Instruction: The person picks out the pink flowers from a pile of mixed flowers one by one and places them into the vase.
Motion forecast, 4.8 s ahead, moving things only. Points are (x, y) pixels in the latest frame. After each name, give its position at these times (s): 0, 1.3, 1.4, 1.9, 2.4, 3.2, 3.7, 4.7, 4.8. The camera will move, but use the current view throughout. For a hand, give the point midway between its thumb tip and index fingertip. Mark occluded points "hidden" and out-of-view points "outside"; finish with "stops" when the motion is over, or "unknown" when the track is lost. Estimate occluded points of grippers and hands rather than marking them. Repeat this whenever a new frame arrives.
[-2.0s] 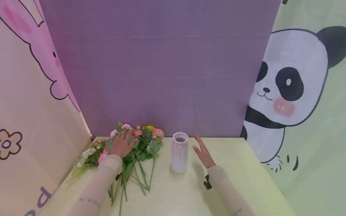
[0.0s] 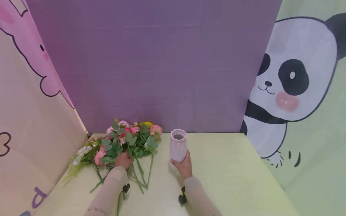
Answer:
deep pink rose: (127, 142) (131, 139) (132, 137) (133, 130) (135, 123) (145, 116) (158, 116) (172, 121) (172, 122)
left hand: (133, 161) (133, 154) (134, 153) (134, 144) (136, 138) (147, 133) (160, 134) (173, 140) (172, 139)
right hand: (179, 154) (179, 155) (179, 155) (179, 155) (179, 155) (184, 148) (178, 145) (171, 148) (171, 148)

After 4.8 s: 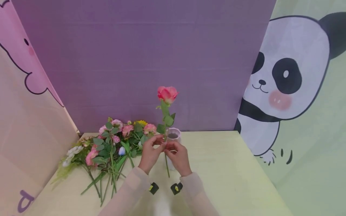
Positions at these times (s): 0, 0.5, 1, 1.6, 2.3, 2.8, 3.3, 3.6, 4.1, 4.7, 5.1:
deep pink rose: (166, 121) (172, 118) (179, 113) (186, 103) (193, 92) (197, 90) (202, 86) (197, 89) (193, 96) (189, 102) (187, 104)
left hand: (167, 139) (166, 140) (156, 147) (151, 153) (151, 159) (151, 160) stops
right hand: (165, 148) (168, 144) (175, 139) (180, 128) (183, 116) (186, 111) (188, 108) (186, 112) (184, 118) (181, 124) (181, 128)

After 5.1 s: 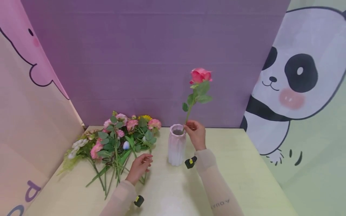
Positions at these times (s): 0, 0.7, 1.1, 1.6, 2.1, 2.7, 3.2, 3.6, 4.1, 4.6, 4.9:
deep pink rose: (194, 100) (188, 112) (185, 118) stops
peach-pink flower spray with bud: (152, 138) (152, 138) (152, 138) (152, 138) (152, 138) (152, 138) (147, 135) (142, 133) (153, 128) (157, 128) (158, 128)
left hand: (153, 158) (151, 159) (150, 159) (147, 161) (148, 163) (150, 167) (149, 166) (149, 167) (157, 167) (165, 171) (167, 172)
right hand: (186, 124) (185, 127) (185, 127) (185, 127) (189, 130) (191, 144) (187, 155) (184, 161) (173, 164) (166, 158) (165, 160)

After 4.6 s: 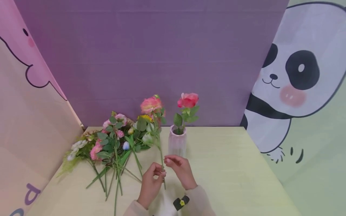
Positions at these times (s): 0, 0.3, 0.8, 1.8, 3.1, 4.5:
peach-pink flower spray with bud: (157, 128) (158, 129) (162, 129) (172, 127) (213, 101) (212, 96)
right hand: (167, 159) (165, 160) (167, 163) (170, 163) (190, 128) (190, 118)

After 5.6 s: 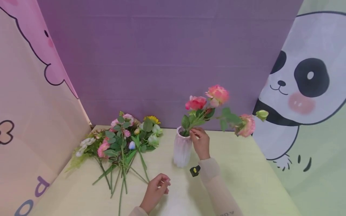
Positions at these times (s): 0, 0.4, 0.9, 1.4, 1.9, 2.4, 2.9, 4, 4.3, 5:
left hand: (170, 181) (169, 181) (163, 178) (135, 169) (124, 167) (126, 170) (128, 169) (123, 170) (124, 169) (127, 168)
right hand: (191, 130) (192, 130) (194, 132) (196, 145) (195, 155) (194, 159) (195, 161) (196, 164) stops

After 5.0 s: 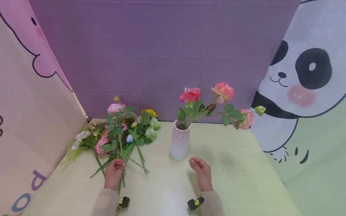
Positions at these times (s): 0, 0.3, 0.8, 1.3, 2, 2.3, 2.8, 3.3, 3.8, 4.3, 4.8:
light pink flower spray with bud: (119, 127) (115, 129) (119, 131) (119, 133) (119, 133) (120, 132) (122, 130) (123, 125) (132, 117) (149, 114) (161, 114)
left hand: (125, 162) (121, 163) (118, 164) (115, 163) (116, 160) (115, 157) (120, 156) (124, 155) (132, 155) (148, 158) (160, 162)
right hand: (192, 159) (192, 159) (191, 160) (191, 161) (191, 162) (191, 162) (191, 163) (191, 163) (192, 163) (183, 162) (173, 157)

